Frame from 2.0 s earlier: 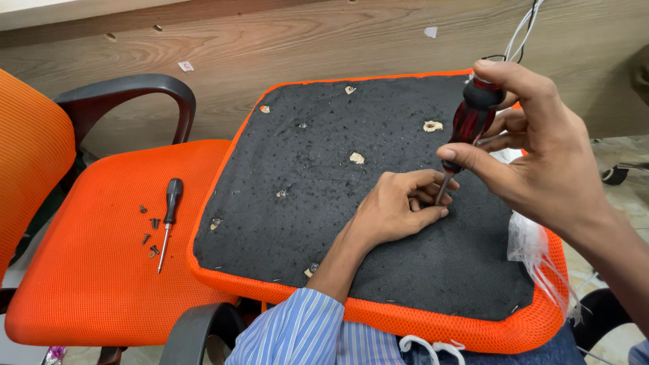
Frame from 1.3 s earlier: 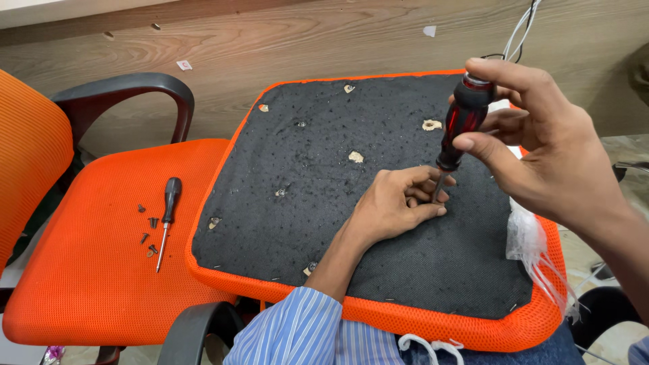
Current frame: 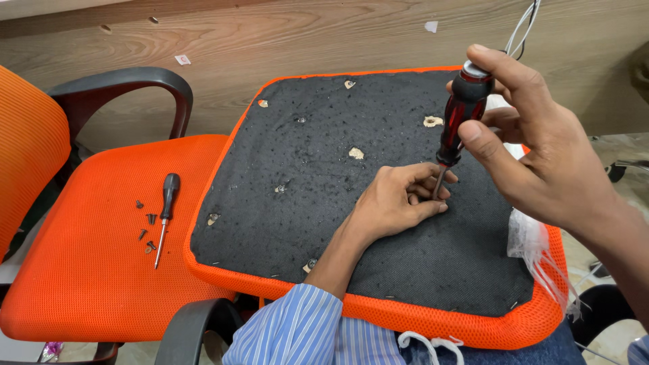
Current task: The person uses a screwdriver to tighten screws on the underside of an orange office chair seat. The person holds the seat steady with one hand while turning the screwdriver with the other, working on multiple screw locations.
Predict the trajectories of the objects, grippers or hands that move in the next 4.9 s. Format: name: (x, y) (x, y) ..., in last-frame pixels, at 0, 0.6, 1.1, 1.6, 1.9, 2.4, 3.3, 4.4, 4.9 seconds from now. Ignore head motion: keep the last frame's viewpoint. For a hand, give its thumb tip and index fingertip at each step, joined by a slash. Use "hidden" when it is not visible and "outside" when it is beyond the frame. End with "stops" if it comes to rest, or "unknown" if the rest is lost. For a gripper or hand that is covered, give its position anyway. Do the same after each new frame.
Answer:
red and black screwdriver: (457, 124) (457, 124) (461, 129) (452, 130) (477, 131) (467, 123) (446, 126) (433, 130) (419, 132)
orange seat cushion with black underside: (369, 194) (370, 194) (369, 193) (369, 194) (368, 194) (369, 195) (366, 196) (342, 196) (329, 196)
left hand: (443, 208)/(450, 179) (443, 208)/(449, 181) (443, 207)/(449, 181) (444, 207)/(450, 179) (442, 208)/(450, 177) (444, 208)/(451, 180) (442, 207)/(447, 182) (420, 196)/(418, 171) (405, 193)/(402, 168)
right hand: (467, 132)/(483, 53) (449, 150)/(477, 54) (459, 148)/(476, 77) (460, 149)/(467, 76) (453, 149)/(490, 74) (471, 117)/(491, 45) (447, 146)/(466, 72) (436, 143)/(458, 84) (411, 151)/(441, 92)

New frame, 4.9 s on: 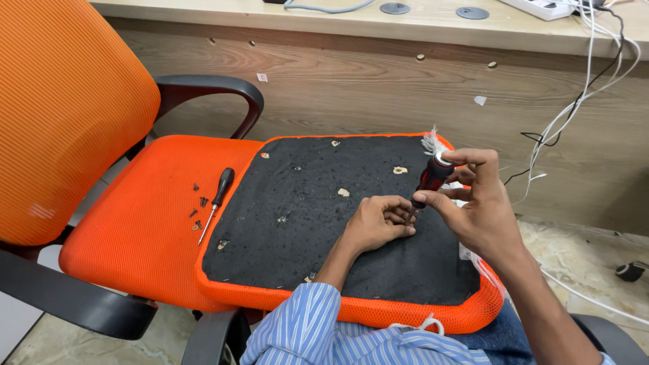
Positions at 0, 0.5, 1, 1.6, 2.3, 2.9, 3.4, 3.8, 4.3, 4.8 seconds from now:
red and black screwdriver: (430, 182) (412, 169) (406, 174) (420, 170) (426, 175) (426, 178) (434, 178) (437, 180) (454, 178) (435, 181)
orange seat cushion with black underside: (347, 221) (349, 220) (347, 220) (353, 222) (358, 224) (359, 225) (361, 226) stops
left hand: (412, 231)/(413, 210) (412, 229)/(414, 214) (412, 230)/(413, 215) (416, 227)/(418, 211) (421, 233)/(424, 211) (423, 237)/(426, 214) (424, 238)/(429, 217) (425, 240)/(431, 220) stops
right hand: (421, 196)/(451, 156) (417, 167)/(424, 134) (412, 171)/(417, 141) (422, 164)/(434, 130) (431, 165)/(435, 125) (422, 172)/(433, 134) (448, 157)/(447, 130) (445, 167)/(448, 136) (461, 166)/(480, 131) (422, 182)/(445, 141)

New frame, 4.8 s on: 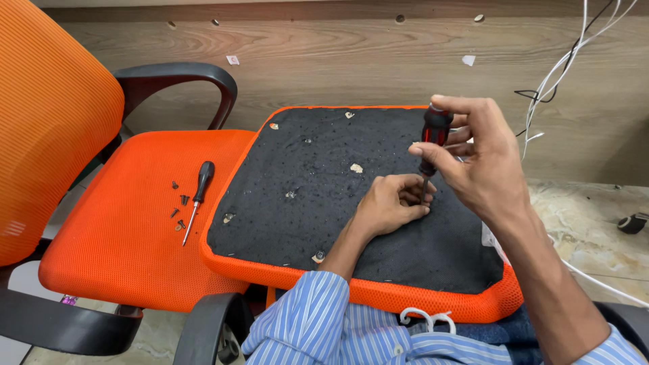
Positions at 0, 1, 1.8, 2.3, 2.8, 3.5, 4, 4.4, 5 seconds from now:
red and black screwdriver: (432, 147) (448, 144) (443, 141) (439, 145) (460, 140) (449, 147) (475, 146) (469, 146) (472, 135)
left hand: (425, 208)/(430, 190) (427, 205)/(431, 194) (430, 206)/(433, 195) (433, 204)/(434, 197) (433, 205)/(439, 190) (433, 205)/(437, 200) (432, 204)/(438, 196) (433, 204)/(440, 199) (435, 201)/(442, 192)
right hand: (418, 149)/(440, 103) (434, 157)/(467, 97) (443, 142)/(458, 94) (441, 144)/(453, 106) (454, 137)/(487, 94) (444, 158)/(446, 102) (460, 145)/(497, 95) (457, 148)/(493, 94) (459, 136)/(506, 84)

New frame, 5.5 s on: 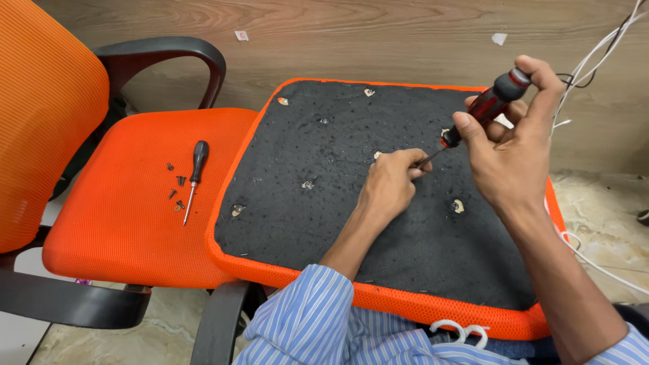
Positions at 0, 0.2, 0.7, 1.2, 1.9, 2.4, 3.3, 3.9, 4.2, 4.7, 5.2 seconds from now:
red and black screwdriver: (475, 117) (425, 114) (323, 119) (258, 140) (196, 177) (182, 193) (183, 183) (181, 184) (200, 157) (344, 97) (529, 76)
small dark screw: (180, 204) (180, 204) (180, 204) (180, 204) (180, 204) (180, 204) (180, 204) (183, 200) (193, 179) (294, 130) (423, 106)
left hand: (415, 171)/(426, 165) (375, 155)/(385, 150) (283, 140)/(292, 132) (228, 149)/(234, 143) (189, 201)/(168, 187) (188, 218)/(162, 204) (189, 208)/(165, 198) (180, 199)/(176, 193) (199, 166)/(195, 162) (308, 119)/(301, 98) (445, 107)/(443, 97)
right hand: (460, 114)/(522, 70) (428, 115)/(471, 69) (334, 120)/(351, 84) (270, 144)/(275, 124) (208, 190)/(211, 171) (191, 203)/(194, 183) (195, 194)/(195, 174) (197, 193)/(199, 174) (217, 166)/(223, 139) (385, 72)/(385, 74) (565, 51)/(608, 46)

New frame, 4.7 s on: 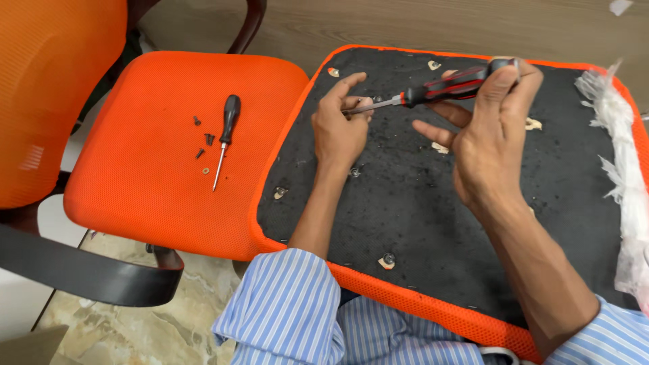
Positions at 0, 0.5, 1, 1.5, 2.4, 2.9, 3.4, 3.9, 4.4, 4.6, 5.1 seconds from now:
red and black screwdriver: (434, 91) outside outside outside outside outside outside outside outside outside outside
orange seat cushion with black underside: (442, 186) (442, 186) (442, 186) (442, 186) (442, 186) (442, 186) (436, 149) stops
small dark screw: (346, 112) (516, 96) (592, 83) (624, 73) (601, 89) (603, 83) (605, 87) (609, 92) (605, 89) (600, 92) (598, 94)
left hand: (368, 104)/(363, 76) (542, 104)/(540, 90) (586, 88)/(594, 72) (614, 65)/(608, 58) (599, 96)/(605, 80) (600, 94)/(608, 72) (606, 96)/(616, 79) (612, 96)/(618, 77) (614, 96)/(611, 85) (610, 96)/(607, 85) (608, 94)/(602, 84)
right hand: (508, 70)/(493, 65) outside outside outside outside outside outside outside outside outside outside

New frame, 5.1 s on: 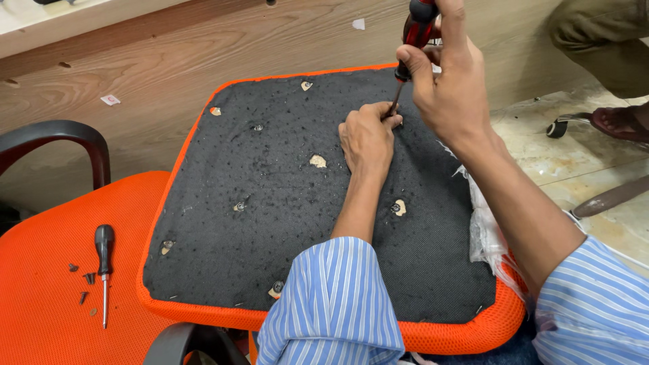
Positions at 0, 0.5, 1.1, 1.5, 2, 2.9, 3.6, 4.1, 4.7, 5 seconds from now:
red and black screwdriver: (412, 46) (401, 52) (407, 49) (408, 52) (413, 58) (404, 56) (401, 51) (406, 57) (399, 50) (399, 48)
right hand: (406, 45)/outside (399, 57)/(423, 6) (392, 45)/(424, 7) (410, 51)/(440, 8) (397, 71)/(439, 26) (399, 72)/(431, 24) (401, 69)/(429, 30) (380, 70)/(428, 25) (413, 39)/(420, 35) (401, 34)/(414, 29)

